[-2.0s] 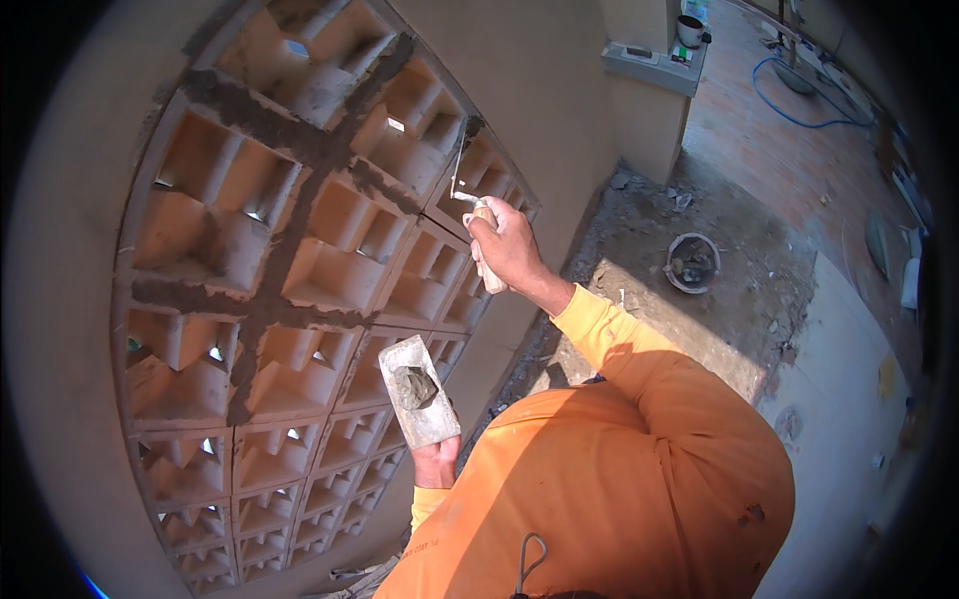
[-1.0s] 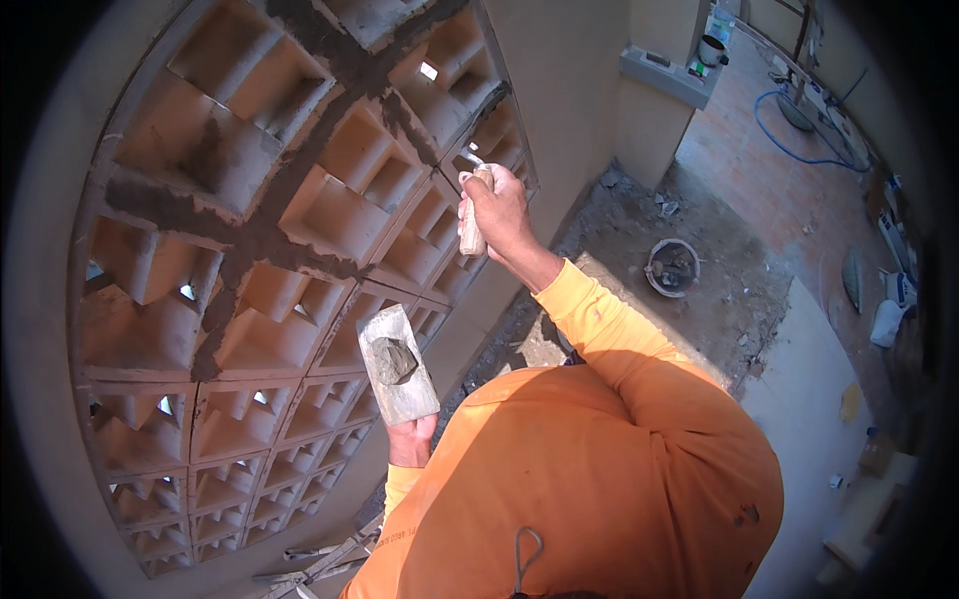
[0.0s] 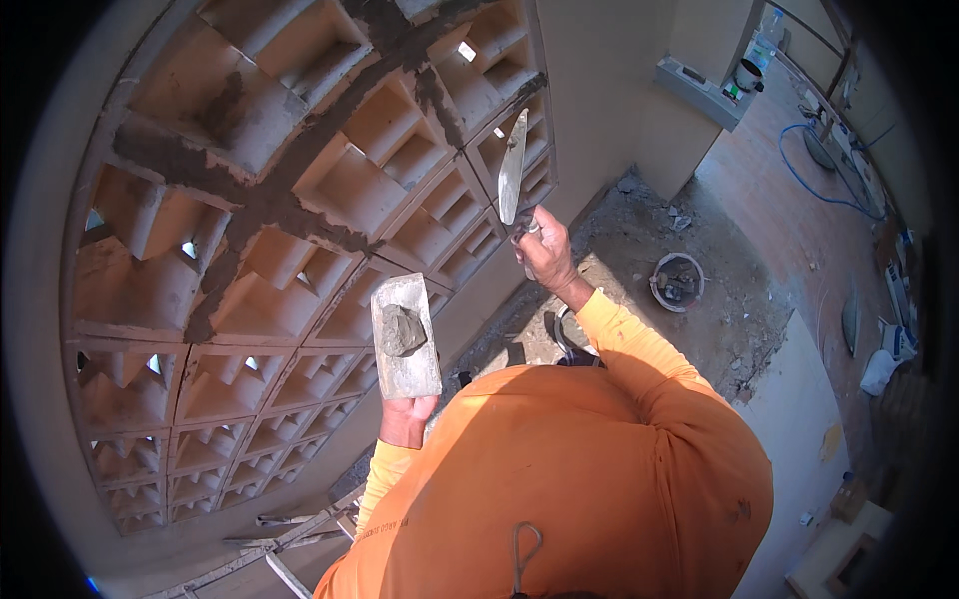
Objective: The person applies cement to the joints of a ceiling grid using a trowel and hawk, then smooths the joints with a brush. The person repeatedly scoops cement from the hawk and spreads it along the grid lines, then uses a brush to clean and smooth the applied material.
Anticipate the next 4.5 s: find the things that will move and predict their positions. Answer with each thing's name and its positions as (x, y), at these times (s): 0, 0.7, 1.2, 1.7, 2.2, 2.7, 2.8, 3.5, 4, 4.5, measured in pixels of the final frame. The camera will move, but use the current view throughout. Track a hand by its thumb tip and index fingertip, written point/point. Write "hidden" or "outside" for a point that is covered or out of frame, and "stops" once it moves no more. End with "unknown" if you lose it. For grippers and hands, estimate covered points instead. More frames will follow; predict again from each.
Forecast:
steel pointed trowel with wooden handle: (512, 187) (564, 295) (579, 297) (573, 195) (545, 155) (532, 153) (531, 155) (501, 170) (525, 161) (518, 154)
rectangular wooden mortar hawk: (405, 337) (447, 296) (471, 287) (441, 322) (422, 359) (424, 362) (419, 362) (400, 365) (397, 351) (398, 345)
left hand: (390, 344)/(402, 333) (435, 313)/(446, 296) (457, 300)/(468, 281) (426, 330)/(434, 319) (411, 371)/(414, 353) (411, 370)/(416, 359) (408, 371)/(413, 360) (388, 374)/(394, 363) (384, 356)/(394, 345) (386, 351)/(395, 339)
right hand: (518, 235)/(522, 234) (623, 301)/(615, 284) (646, 289)/(643, 275) (600, 217)/(589, 215) (562, 173)/(555, 176) (547, 175)/(542, 177) (543, 177)/(538, 180) (500, 197)/(501, 203) (531, 190)/(526, 194) (530, 183)/(524, 190)

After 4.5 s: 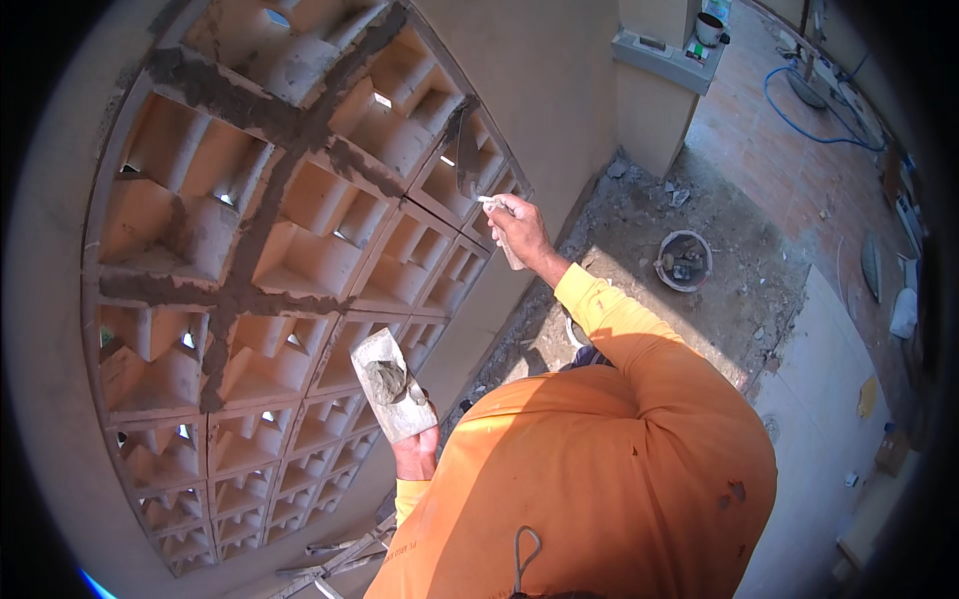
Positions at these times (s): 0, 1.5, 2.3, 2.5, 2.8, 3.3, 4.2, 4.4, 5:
steel pointed trowel with wooden handle: (470, 180) (467, 195) (521, 340) (497, 383) (473, 404) (519, 374) (481, 157) (471, 142) (473, 140)
rectangular wooden mortar hawk: (393, 385) (431, 385) (432, 360) (436, 367) (432, 381) (427, 359) (448, 387) stops
left hand: (383, 393)/(389, 381) (420, 396)/(430, 383) (420, 377)/(430, 355) (425, 383)/(433, 362) (423, 396)/(430, 374) (424, 374)/(427, 358) (442, 400)/(441, 384) stops
right hand: (488, 207)/(485, 213) (484, 221)/(487, 222) (568, 327)/(565, 307) (537, 365)/(539, 343) (504, 390)/(516, 372) (535, 350)/(559, 354) (520, 159)/(520, 151) (513, 146)/(515, 138) (515, 146)/(516, 140)

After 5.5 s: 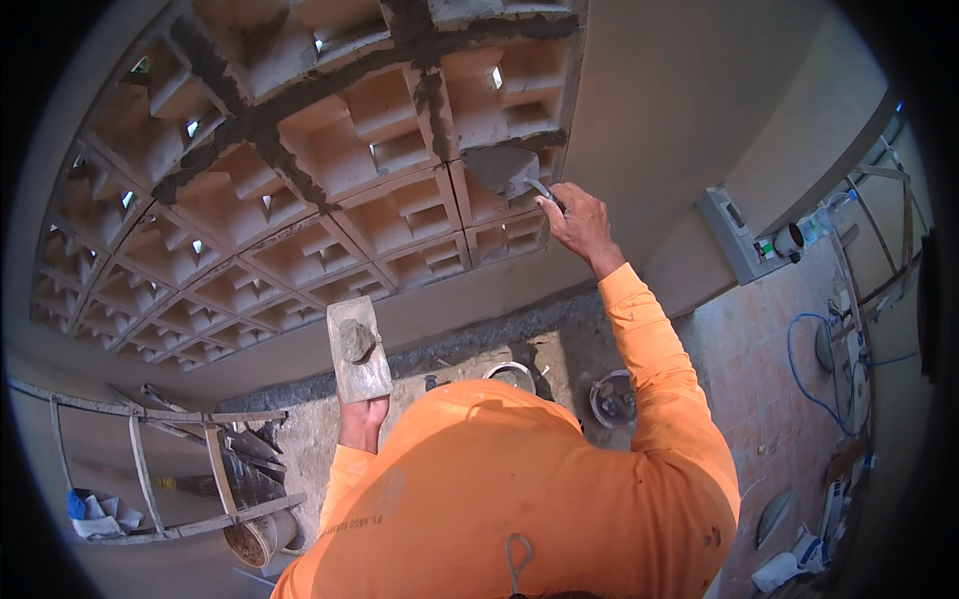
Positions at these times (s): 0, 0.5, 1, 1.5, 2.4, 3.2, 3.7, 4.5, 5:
steel pointed trowel with wooden handle: (514, 174) (500, 177) (492, 173) (508, 187) (425, 276) (414, 349) (432, 354) (488, 197) (495, 182)
rectangular wooden mortar hawk: (358, 349) (359, 353) (353, 354) (347, 357) (354, 355) (348, 345) (352, 328) (346, 366) (344, 368)
left hand: (346, 356)/(355, 344) (348, 361)/(358, 349) (341, 361)/(350, 347) (336, 361)/(345, 354) (342, 364)/(353, 348) (334, 357)/(345, 341) (339, 338)/(348, 324) (333, 376)/(341, 359) (332, 376)/(339, 357)
right hand: (543, 200)/(549, 194) (531, 204)/(538, 196) (523, 203)/(532, 199) (502, 223)/(497, 231) (458, 303)/(470, 301) (459, 340)/(459, 321) (456, 327)/(476, 322) (518, 216)/(532, 220) (522, 206)/(535, 210)

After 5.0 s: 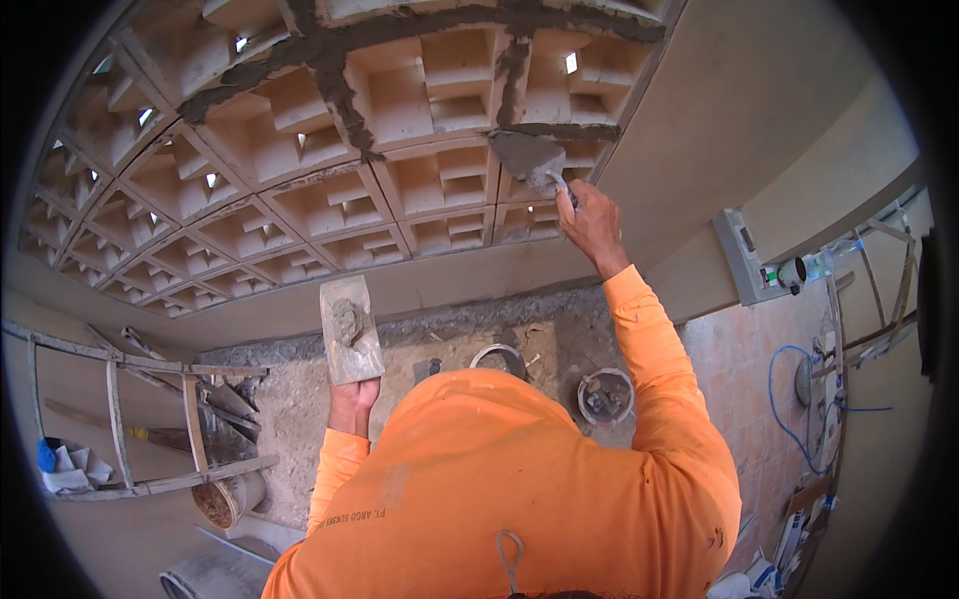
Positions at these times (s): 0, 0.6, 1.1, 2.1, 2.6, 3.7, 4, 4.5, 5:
steel pointed trowel with wooden handle: (538, 163) (531, 169) (519, 160) (505, 181) (432, 325) (490, 200) (485, 171) (485, 178) (470, 173)
rectangular wooden mortar hawk: (351, 329) (355, 323) (346, 330) (358, 324) (370, 304) (342, 331) (348, 333) stops
left hand: (337, 336)/(346, 317) (342, 330)/(352, 315) (334, 336)/(344, 320) (346, 333)/(357, 316) (358, 315)/(369, 299) (333, 342)/(338, 330) (338, 344)/(344, 331) stops
right hand: (561, 191)/(572, 198) (551, 198)/(561, 206) (542, 187)/(554, 195) (529, 209)/(543, 212) (482, 314)/(482, 297) (520, 232)/(531, 233) (512, 203)/(527, 204) (508, 209)/(522, 208) (490, 205)/(507, 207)

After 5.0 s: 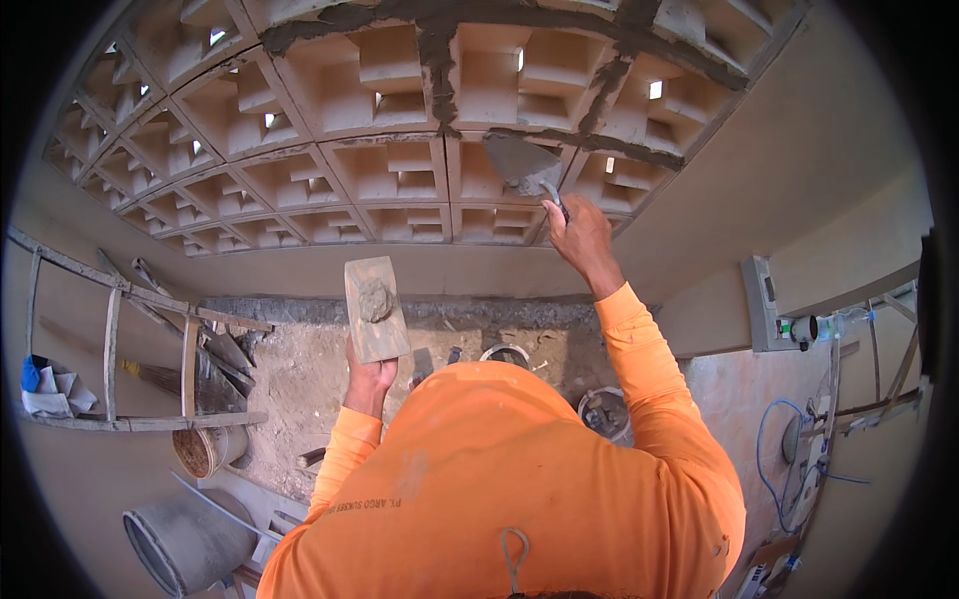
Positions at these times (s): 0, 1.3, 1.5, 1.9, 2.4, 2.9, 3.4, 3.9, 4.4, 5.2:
steel pointed trowel with wooden handle: (533, 171) (503, 166) (502, 167) (526, 186) (572, 283) (564, 373) (524, 380) (519, 376) (524, 388) (524, 388)
rectangular wooden mortar hawk: (376, 308) (384, 308) (387, 306) (390, 307) (431, 305) (494, 343) (500, 370) (493, 371) (489, 378) (504, 376)
left hand: (363, 319)/(371, 307) (369, 317)/(378, 304) (372, 315)/(383, 303) (375, 315)/(386, 302) (412, 309)/(427, 300) (481, 342)/(491, 344) (494, 366)/(494, 371) (487, 368)/(482, 367) (484, 376)/(477, 376) (476, 391)/(475, 378)
right hand: (548, 206)/(562, 211) (521, 203)/(537, 207) (519, 199)/(533, 205) (543, 220)/(555, 225) (576, 324)/(582, 316) (553, 419)/(562, 399) (508, 406)/(513, 399) (513, 400)/(516, 398) (584, 408)/(595, 406) (583, 413)/(590, 406)

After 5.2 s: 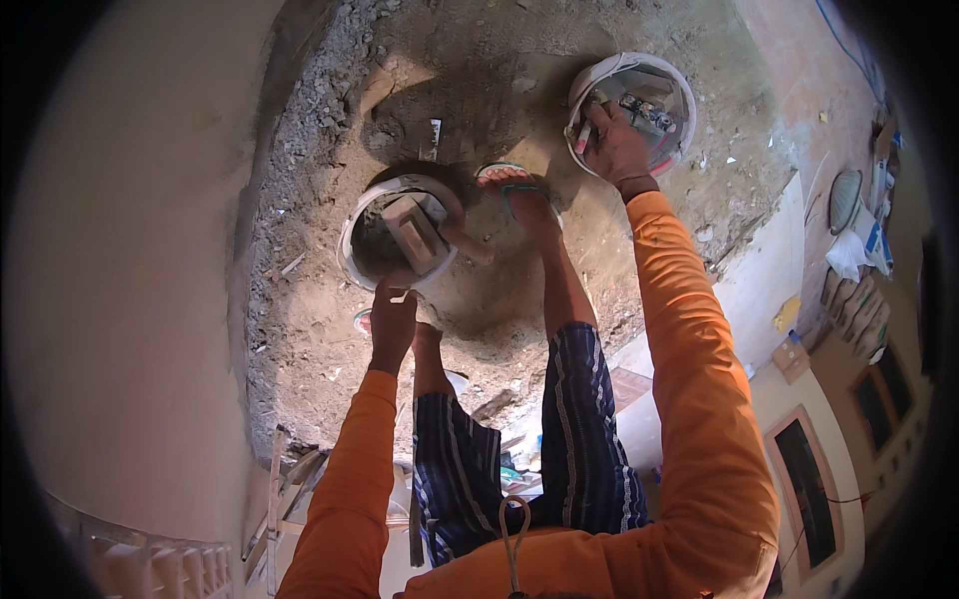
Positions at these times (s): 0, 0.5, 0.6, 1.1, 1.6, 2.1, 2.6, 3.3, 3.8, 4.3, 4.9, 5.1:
paintbrush with white and red handle: (587, 130) (694, 125) (684, 142) hidden hidden hidden hidden hidden hidden hidden hidden hidden
left hand: (411, 295)/(390, 275) (401, 395)/(387, 381) (400, 407)/(385, 388) (308, 462)/(290, 436) (312, 530)/(307, 516) outside outside (371, 461)/(368, 455) (386, 459)/(384, 454) (368, 462)/(365, 456) (351, 476)/(348, 471) (353, 477)/(350, 472)
right hand: (588, 135)/(587, 110) (660, 130)/(662, 118) (677, 139)/(679, 125) unknown

